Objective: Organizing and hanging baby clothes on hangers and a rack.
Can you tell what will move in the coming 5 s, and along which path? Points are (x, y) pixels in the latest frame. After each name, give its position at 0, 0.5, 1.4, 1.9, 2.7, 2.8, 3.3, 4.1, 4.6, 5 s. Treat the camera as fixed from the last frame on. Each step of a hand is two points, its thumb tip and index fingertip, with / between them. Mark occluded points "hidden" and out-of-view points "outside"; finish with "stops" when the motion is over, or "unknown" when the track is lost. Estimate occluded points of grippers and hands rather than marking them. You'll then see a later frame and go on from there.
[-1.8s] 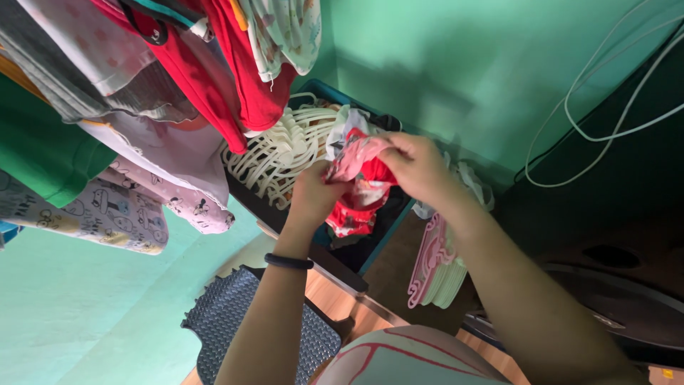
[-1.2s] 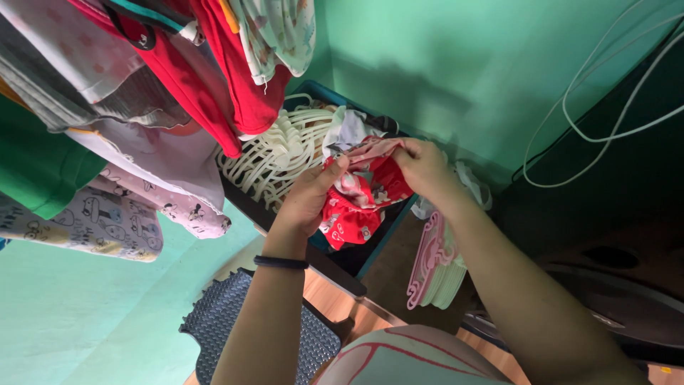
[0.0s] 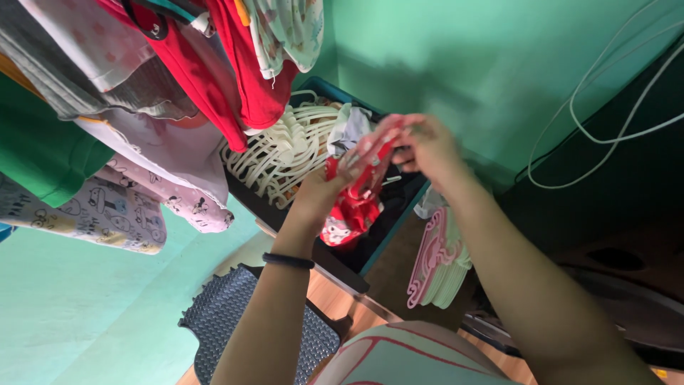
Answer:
red and pink patterned baby shorts: (358, 184) (350, 196) (367, 185) (360, 181) (359, 184) (358, 193) (361, 195) (342, 197) (358, 180) (359, 180)
left hand: (356, 172)/(359, 175) (355, 176)/(355, 166) (340, 169)/(336, 152) (318, 169)/(315, 154) (343, 164)/(349, 162) (347, 167)/(353, 167) (345, 179)/(345, 170) (313, 144)/(335, 147) (341, 172)/(350, 165) (340, 167)/(354, 159)
right hand: (410, 127)/(405, 126) (373, 158)/(374, 152) (376, 164)/(377, 161) (393, 164)/(383, 163) (379, 167)/(374, 150) (373, 171)/(367, 136) (380, 166)/(369, 168) (365, 174)/(363, 172) (393, 123)/(385, 128) (411, 124)/(403, 130)

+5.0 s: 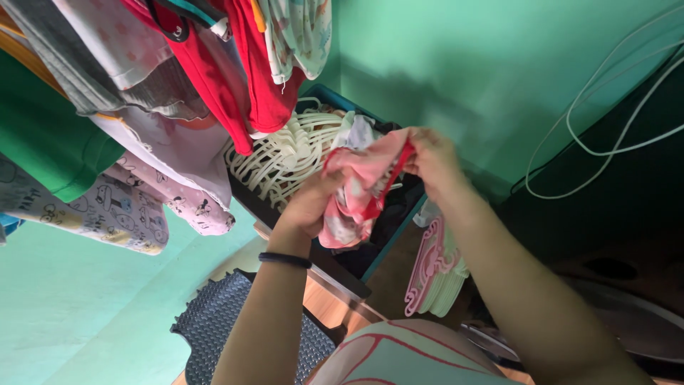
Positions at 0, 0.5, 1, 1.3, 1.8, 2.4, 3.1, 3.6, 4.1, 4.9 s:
red and pink patterned baby shorts: (361, 184) (344, 186) (351, 180) (341, 224) (350, 213) (360, 203) (361, 179) (362, 199) (348, 164) (340, 188)
left hand: (344, 170)/(357, 163) (337, 156)/(344, 147) (292, 165)/(297, 158) (340, 171)/(341, 184) (349, 170)/(340, 179) (352, 174)/(346, 172) (350, 168)/(306, 131) (382, 162)/(354, 124) (329, 146)/(315, 125) (304, 163)/(304, 161)
right hand: (413, 132)/(405, 137) (371, 173)/(368, 170) (429, 138)/(423, 140) (368, 194)/(365, 188) (367, 178)/(357, 171) (385, 201)/(384, 175) (409, 142)/(403, 129) (375, 153)/(364, 138) (369, 174)/(380, 143) (363, 205)/(372, 169)

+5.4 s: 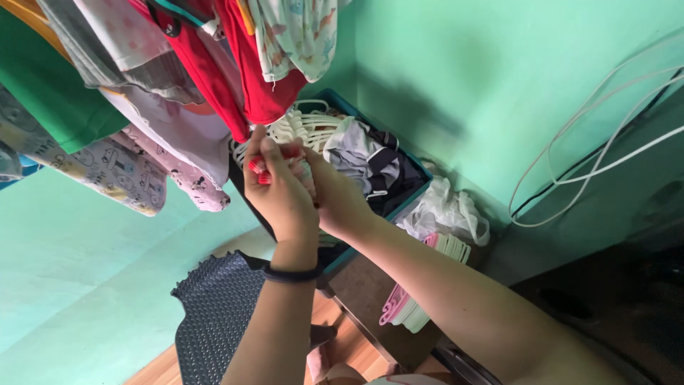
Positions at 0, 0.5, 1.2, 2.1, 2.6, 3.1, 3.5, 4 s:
red and pink patterned baby shorts: (291, 171) (302, 175) (304, 172) (303, 199) (318, 220) (325, 230) (321, 235) (320, 221)
left hand: (264, 141)/(270, 134) (256, 134)/(297, 177) (282, 178)/(279, 168) (298, 181)/(294, 172) (273, 206)/(272, 198) (291, 217)/(289, 213) (298, 226)/(297, 219) (310, 223)/(316, 213)
right hand: (296, 191)/(303, 142) (305, 212)/(318, 207) (293, 199)/(315, 156) (325, 160)/(325, 151) (340, 178)/(350, 182) (297, 149)/(298, 142) (286, 145)/(288, 133) (335, 133)/(332, 129)

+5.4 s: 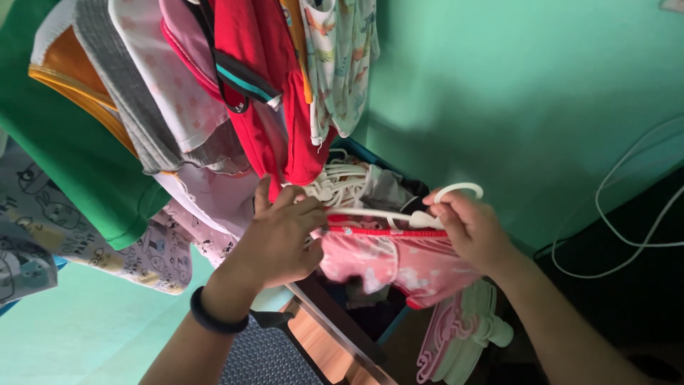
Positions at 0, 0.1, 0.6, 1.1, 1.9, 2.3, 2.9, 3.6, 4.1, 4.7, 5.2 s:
red and pink patterned baby shorts: (393, 257) (393, 256) (416, 270) (407, 268) (409, 248) (413, 259) (410, 256) (391, 245) (369, 213) (376, 219) (391, 196)
white plastic baby hanger: (419, 220) (419, 224) (417, 221) (397, 227) (422, 209) (412, 211) (404, 213) (371, 198) (330, 174) (368, 177) (417, 143)
left hand: (320, 242)/(325, 224) (332, 240)/(335, 225) (400, 230)/(386, 230) (374, 244)/(365, 241) (367, 212)/(371, 205) (405, 213)/(393, 211) (397, 225)/(393, 205) (377, 202)/(371, 193) (333, 179)/(324, 172) (371, 181)/(362, 169) (318, 209)/(322, 204)
right hand: (438, 205)/(430, 200) (429, 215)/(422, 207) (420, 209)/(416, 192) (430, 219)/(422, 206) (415, 195)/(428, 205) (408, 200)/(411, 208) (434, 203)/(427, 203) (430, 210)/(425, 202) (467, 197)/(456, 196) (410, 184)/(411, 163) (452, 162)/(450, 160)

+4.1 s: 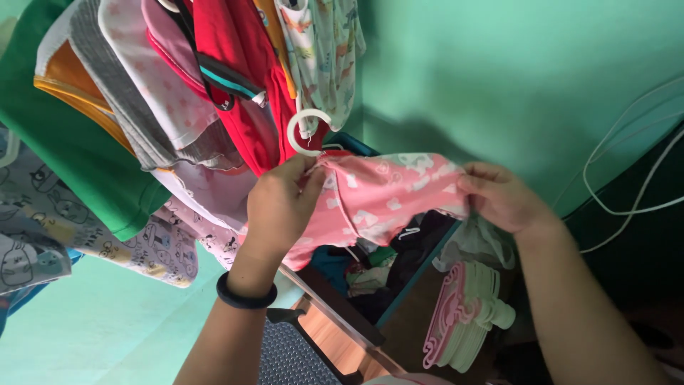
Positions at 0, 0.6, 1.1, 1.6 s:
red and pink patterned baby shorts: (363, 203) (368, 208) (384, 186) (393, 183)
white plastic baby hanger: (321, 167) (358, 167) (408, 133) (422, 131)
left hand: (323, 171)/(315, 165) (359, 170)/(350, 159) (313, 202)/(317, 197) (307, 209)/(308, 208)
right hand: (460, 183)/(450, 183) (400, 172)/(401, 153) (443, 149)/(441, 148) (452, 150)/(450, 150)

